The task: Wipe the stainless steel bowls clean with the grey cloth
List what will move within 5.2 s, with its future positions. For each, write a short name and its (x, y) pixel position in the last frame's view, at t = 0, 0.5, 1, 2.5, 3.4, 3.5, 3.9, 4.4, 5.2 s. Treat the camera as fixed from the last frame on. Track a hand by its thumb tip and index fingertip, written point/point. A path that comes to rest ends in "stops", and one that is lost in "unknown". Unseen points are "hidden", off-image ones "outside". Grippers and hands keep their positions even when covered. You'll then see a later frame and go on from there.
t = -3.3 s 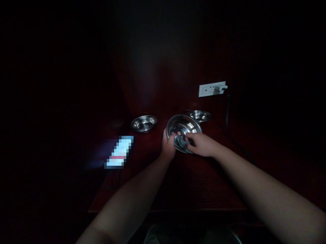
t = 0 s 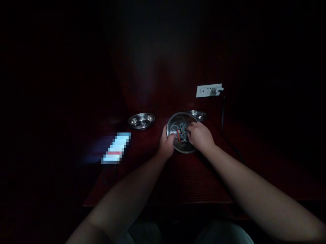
grey cloth: (185, 131) (179, 143) (180, 141) (178, 141) (179, 142) (179, 142) (179, 142) (180, 136) (180, 142)
right hand: (189, 132)/(186, 132) (180, 144)/(175, 143) (178, 143)/(172, 138) (180, 143)/(177, 144) (177, 148)/(174, 143) (177, 148)/(174, 143) (178, 144)/(174, 142) (182, 137)/(177, 133) (181, 142)/(180, 143)

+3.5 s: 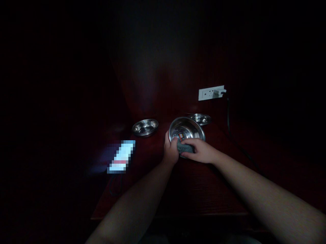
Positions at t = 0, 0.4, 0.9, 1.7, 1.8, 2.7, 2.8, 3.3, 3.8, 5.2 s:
grey cloth: (185, 148) (185, 148) (185, 142) (185, 148) (185, 148) (183, 145) (184, 143) (200, 134) (184, 145) (183, 143)
right hand: (183, 155)/(180, 149) (184, 150)/(180, 148) (187, 142)/(182, 139) (187, 148)/(185, 149) (187, 149)/(185, 149) (187, 149)/(179, 146) (187, 143)/(181, 140) (212, 120)/(207, 124) (184, 155)/(179, 150) (180, 152)/(177, 150)

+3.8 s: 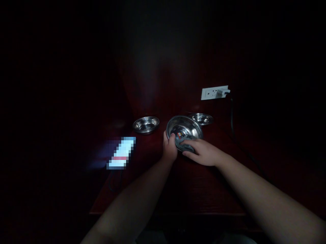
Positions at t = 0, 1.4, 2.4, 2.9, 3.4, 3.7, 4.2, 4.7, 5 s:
grey cloth: (185, 144) (184, 142) (189, 134) (188, 135) (183, 144) (181, 141) (185, 135) (182, 139) (182, 143)
left hand: (172, 134)/(172, 128) (172, 134)/(171, 129) (180, 138)/(179, 130) (178, 136)/(177, 131) (176, 136)/(175, 131) (174, 134)/(172, 131) (179, 138)/(176, 132) (174, 137)/(172, 130) (174, 135)/(172, 129)
right hand: (184, 154)/(179, 149) (181, 151)/(178, 148) (189, 144)/(185, 134) (187, 145)/(187, 143) (186, 150)/(186, 152) (180, 146)/(175, 148) (187, 144)/(180, 134) (190, 145)/(182, 142) (188, 147)/(184, 149)

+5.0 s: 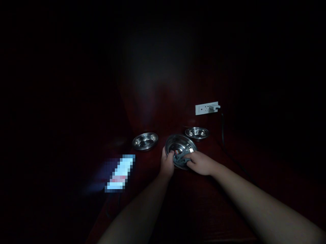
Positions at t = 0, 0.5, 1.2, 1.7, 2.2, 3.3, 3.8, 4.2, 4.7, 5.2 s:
large stainless steel bowl: (181, 152) (181, 152) (183, 152) (184, 153) (185, 154) (184, 152) (185, 150) stops
right hand: (188, 163)/(184, 166) (184, 168)/(185, 169) (183, 168)/(182, 169) (181, 170)/(179, 167) (182, 168)/(183, 170) (182, 158)/(184, 164) (182, 155)/(184, 161) (182, 161)/(183, 164) stops

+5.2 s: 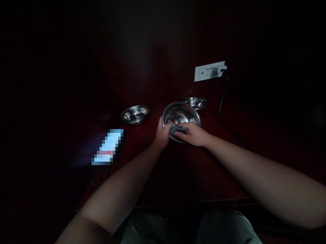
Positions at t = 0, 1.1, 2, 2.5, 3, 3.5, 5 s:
large stainless steel bowl: (181, 122) (181, 122) (181, 121) (182, 121) (182, 121) (183, 121) (188, 125)
grey cloth: (178, 131) (177, 131) (177, 136) (177, 136) (178, 137) (178, 134) (185, 121)
left hand: (171, 122)/(170, 115) (168, 121)/(168, 116) (169, 120)/(169, 117) (170, 121)/(170, 117) (171, 121)/(170, 117) (172, 121)/(171, 116) (179, 129)/(177, 115)
right hand: (176, 134)/(176, 135) (178, 134)/(177, 138) (175, 140)/(172, 134) (176, 141)/(176, 137) (179, 142)/(179, 137) (183, 138)/(183, 138) (187, 126)/(187, 122)

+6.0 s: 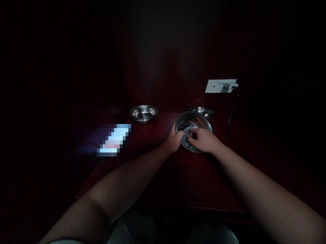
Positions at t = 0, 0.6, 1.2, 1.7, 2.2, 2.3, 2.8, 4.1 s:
grey cloth: (188, 136) (188, 136) (188, 137) (188, 137) (188, 138) (188, 138) (187, 140) (190, 126)
right hand: (188, 138)/(191, 140) (186, 138)/(191, 140) (186, 138)/(190, 140) (186, 138)/(191, 140) (185, 140)/(190, 141) (185, 141)/(189, 142) (186, 143)/(185, 143) (183, 139)/(179, 127)

